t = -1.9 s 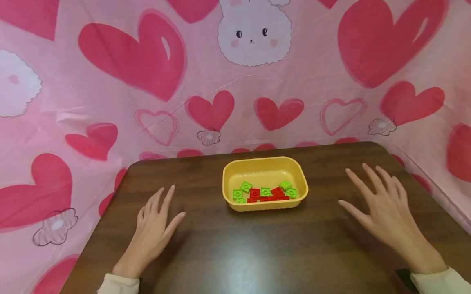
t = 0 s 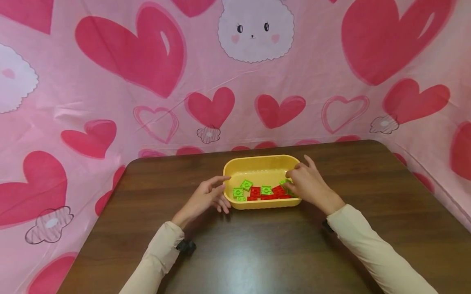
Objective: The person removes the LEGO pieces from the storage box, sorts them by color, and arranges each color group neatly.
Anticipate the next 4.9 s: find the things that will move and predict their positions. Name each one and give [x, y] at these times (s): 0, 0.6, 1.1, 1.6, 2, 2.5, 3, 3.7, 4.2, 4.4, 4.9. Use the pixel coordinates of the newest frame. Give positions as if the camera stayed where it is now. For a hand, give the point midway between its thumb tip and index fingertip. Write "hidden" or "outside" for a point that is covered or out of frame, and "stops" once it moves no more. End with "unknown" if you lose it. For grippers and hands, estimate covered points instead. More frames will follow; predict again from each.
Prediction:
green square LEGO brick: [284, 183] [282, 182] [284, 174] [287, 177] [284, 181] [274, 192] [260, 211] [245, 229] [244, 234] stops
right hand: [286, 185] [282, 185] [287, 177] [289, 181] [287, 186] [278, 197] [261, 216] [245, 233] [244, 238] [244, 238] [249, 236]

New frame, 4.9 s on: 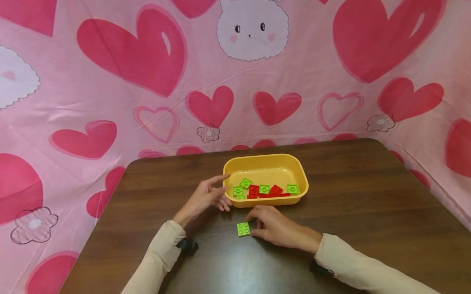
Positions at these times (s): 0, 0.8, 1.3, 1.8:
right hand: [248, 231] [261, 217] [271, 199] [268, 182]

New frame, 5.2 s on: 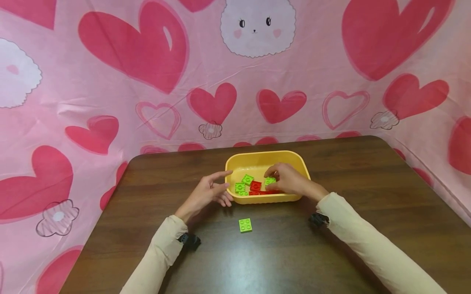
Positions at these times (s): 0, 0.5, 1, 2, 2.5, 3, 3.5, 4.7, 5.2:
green square LEGO brick: [270, 181] [273, 182] [273, 185] [268, 215] [262, 223] [257, 223] stops
right hand: [265, 185] [269, 185] [272, 190] [270, 222] [265, 229] [261, 229] [261, 229] [283, 187] [289, 176]

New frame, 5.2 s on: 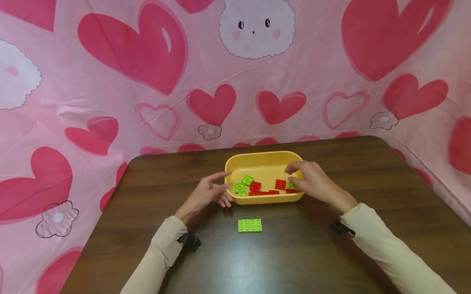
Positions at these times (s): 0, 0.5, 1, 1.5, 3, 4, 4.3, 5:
green square LEGO brick: [293, 185] [293, 185] [290, 184] [291, 186] [283, 176] [281, 204] [278, 213] [270, 223]
right hand: [288, 177] [286, 181] [289, 186] [293, 187] [285, 178] [285, 207] [282, 217] [274, 227]

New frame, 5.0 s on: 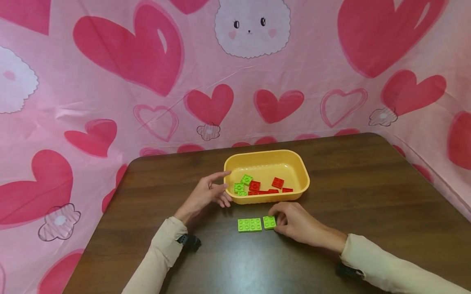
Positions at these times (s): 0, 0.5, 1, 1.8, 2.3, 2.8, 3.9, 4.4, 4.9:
right hand: [273, 225] [271, 228] [269, 228] [274, 198] [270, 180] [260, 170] [245, 178] [245, 179] [253, 176]

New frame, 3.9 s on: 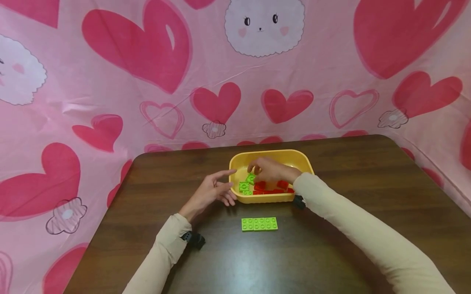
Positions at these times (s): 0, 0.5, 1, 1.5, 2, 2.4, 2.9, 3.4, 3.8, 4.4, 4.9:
green square LEGO brick: [251, 179] [252, 179] [258, 175] [260, 178] [258, 177] [260, 174] [263, 170] [262, 178] [264, 172] [275, 165] [288, 180]
right hand: [250, 178] [251, 179] [259, 177] [261, 179] [260, 179] [263, 177] [266, 173] [262, 180] [262, 173] [275, 164] [290, 177]

